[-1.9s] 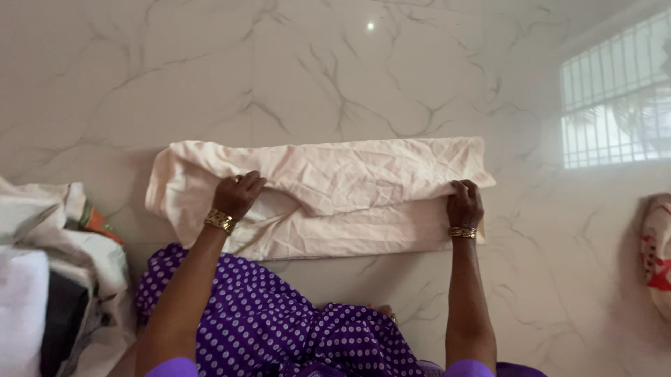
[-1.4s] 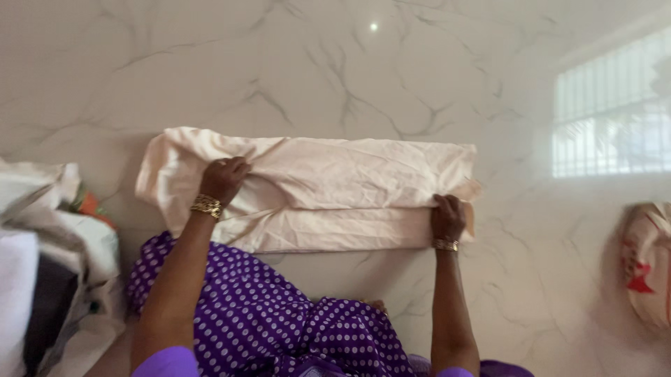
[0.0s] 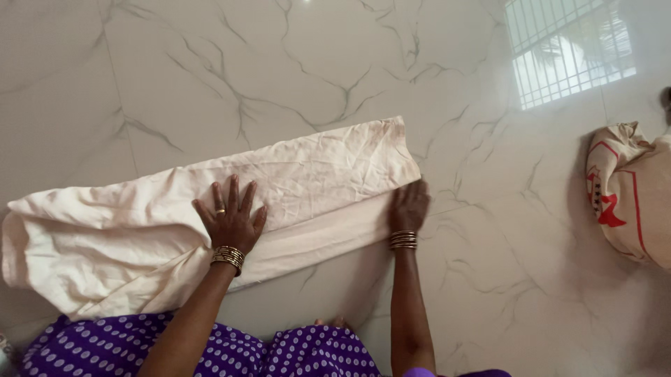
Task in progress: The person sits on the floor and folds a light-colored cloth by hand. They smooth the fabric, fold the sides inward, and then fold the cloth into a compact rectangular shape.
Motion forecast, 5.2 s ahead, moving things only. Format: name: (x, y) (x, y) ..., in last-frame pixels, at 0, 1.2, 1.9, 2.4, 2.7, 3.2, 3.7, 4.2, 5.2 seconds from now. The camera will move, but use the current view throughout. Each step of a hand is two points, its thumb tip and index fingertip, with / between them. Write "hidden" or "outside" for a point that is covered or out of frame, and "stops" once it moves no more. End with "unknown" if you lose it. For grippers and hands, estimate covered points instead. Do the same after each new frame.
cream-colored shirt: (215, 217) (254, 209) (251, 206) (231, 241) (221, 240) (222, 240) (223, 232) (231, 249) (244, 248)
left hand: (263, 209)/(252, 184) (118, 199)/(77, 180) (121, 249)/(78, 237) (272, 235)/(257, 209) (262, 232)/(251, 207) (263, 231)/(252, 205) (264, 225)/(253, 200) (271, 246)/(265, 222) (283, 255)/(274, 230)
right hand: (400, 188)/(415, 177) (302, 179)/(325, 150) (305, 171)/(321, 145) (324, 193)/(338, 168) (370, 173)/(392, 157) (373, 165)/(393, 147) (376, 195)/(398, 176) (417, 252)/(429, 252) (328, 246)/(344, 221)

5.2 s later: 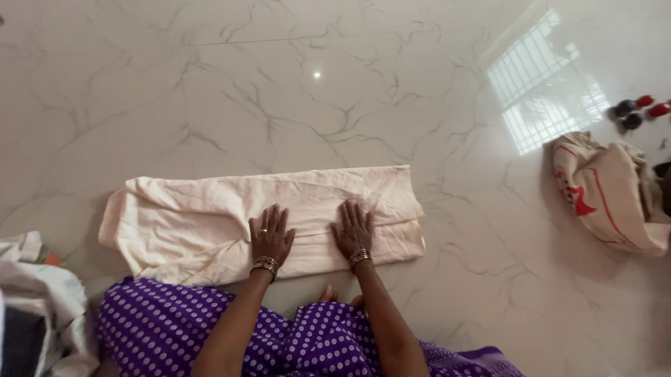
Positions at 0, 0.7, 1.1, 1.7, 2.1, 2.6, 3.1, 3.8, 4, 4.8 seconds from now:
cream-colored shirt: (264, 224) (272, 218) (270, 228) (244, 225) (244, 223) (237, 229) (224, 234) (222, 235) (223, 240) (218, 250)
left hand: (295, 230)/(288, 208) (176, 206)/(153, 192) (183, 201)/(166, 191) (296, 225)/(289, 202) (333, 224)/(331, 209) (296, 209)/(323, 210) (287, 226)/(276, 216) (309, 239)/(304, 218) (303, 243)/(296, 222) (296, 220)/(287, 200)
right hand: (332, 223)/(345, 202) (317, 220)/(327, 198) (321, 231)/(332, 211) (358, 214)/(373, 196) (392, 207)/(412, 210) (346, 216)/(360, 205) (326, 247)/(329, 237) (329, 230)/(330, 217) (302, 232)/(306, 212) (302, 210)/(311, 191)

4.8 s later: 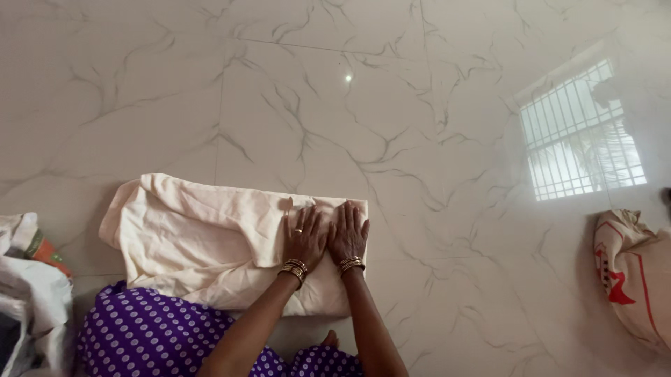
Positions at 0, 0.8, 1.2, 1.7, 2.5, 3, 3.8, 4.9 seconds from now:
cream-colored shirt: (239, 247) (242, 238) (250, 237) (268, 244) (266, 241) (263, 237) (271, 240) (242, 231)
left hand: (324, 232)/(319, 209) (336, 241)/(330, 217) (334, 258)/(328, 234) (343, 256)/(341, 233) (336, 265)/(336, 240) (339, 265)/(337, 241) (323, 308)/(329, 281) (302, 275)/(279, 263)
right hand: (332, 222)/(344, 204) (335, 255)/(358, 238) (353, 255)/(372, 243) (354, 261)/(374, 242) (344, 210)/(357, 194) (347, 250)/(363, 230) (358, 280)/(373, 262) (267, 235)/(288, 207)

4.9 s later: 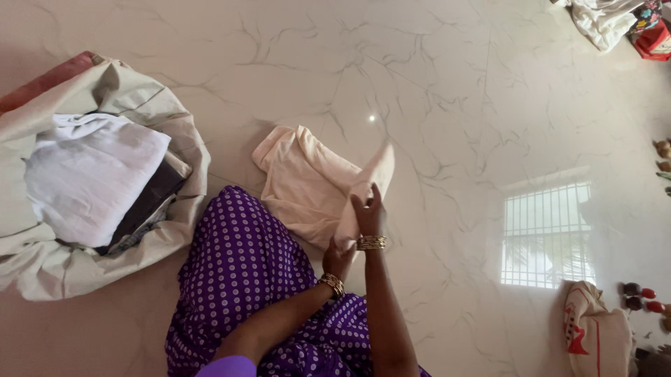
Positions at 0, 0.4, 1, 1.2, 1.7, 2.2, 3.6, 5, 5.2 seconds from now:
cream-colored shirt: (327, 191) (329, 184) (342, 202) (337, 207) (343, 212) (335, 215) (341, 210) (316, 179) (327, 187)
left hand: (357, 245)/(336, 232) (342, 222)/(335, 227) (342, 228)/(337, 241) (333, 231)/(326, 227) (334, 239)/(319, 217) (348, 243)/(350, 220) (338, 229)/(325, 217) (299, 177)/(268, 165) (307, 187)/(281, 173)
right hand: (352, 197)/(375, 184) (362, 218)/(377, 218) (380, 238)/(386, 239) (388, 245)/(401, 248) (369, 204)/(382, 191) (351, 193)/(358, 179) (330, 199)/(352, 186) (339, 174)/(347, 166) (350, 201)/(369, 193)

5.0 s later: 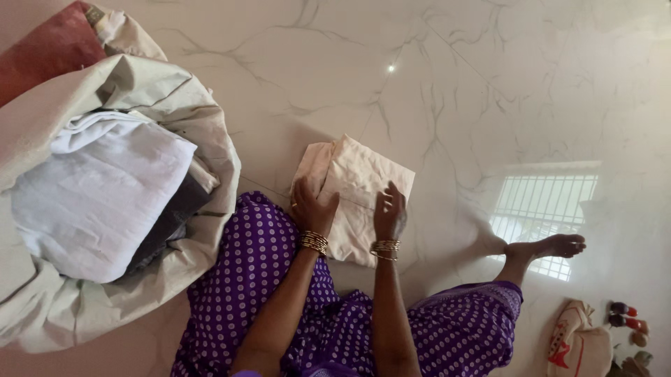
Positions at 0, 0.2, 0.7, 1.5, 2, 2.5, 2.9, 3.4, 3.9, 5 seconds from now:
cream-colored shirt: (354, 197) (363, 202) (421, 205) (398, 238) (406, 242) (405, 226) (371, 220) (371, 221) (370, 219) (378, 220)
left hand: (337, 194)/(303, 176) (343, 204)/(315, 182) (422, 236)/(424, 222) (364, 256)/(363, 233) (410, 301)/(422, 262) (413, 163)/(428, 145) (296, 122)/(285, 104) (314, 211)/(316, 191) (364, 209)/(363, 195) (402, 256)/(409, 237)
right hand: (381, 194)/(390, 184) (384, 219)/(405, 212) (431, 233)/(415, 213) (442, 275)/(434, 269) (437, 268)/(439, 261) (400, 263)/(407, 267) (435, 277)/(446, 276) (413, 258)/(427, 246) (417, 261)/(429, 251) (466, 279)/(470, 273)

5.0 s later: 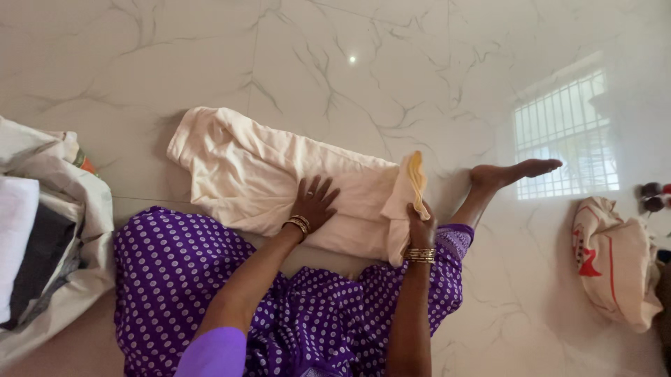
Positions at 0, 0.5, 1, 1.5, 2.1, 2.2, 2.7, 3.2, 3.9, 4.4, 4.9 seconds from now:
cream-colored shirt: (299, 185) (285, 185) (286, 185) (286, 184) (283, 186) (285, 188) (283, 189) (275, 197) (299, 178) (245, 139) (256, 139)
left hand: (336, 209)/(338, 189) (286, 167)/(295, 172) (305, 195)/(291, 178) (306, 200)/(282, 177) (336, 200)/(334, 178) (335, 200)/(333, 180) (336, 187)/(333, 165) (321, 173)/(312, 151) (336, 233)/(324, 196) (290, 187)/(242, 147) (220, 147)/(194, 159)
right hand: (408, 205)/(411, 198) (310, 195)/(322, 182) (362, 212)/(370, 203) (358, 214)/(367, 203) (338, 202)/(344, 184) (336, 202)/(342, 184) (340, 186)/(349, 168) (358, 180)/(373, 170) (363, 191)/(372, 188) (280, 116)/(290, 117) (295, 141)/(314, 136)

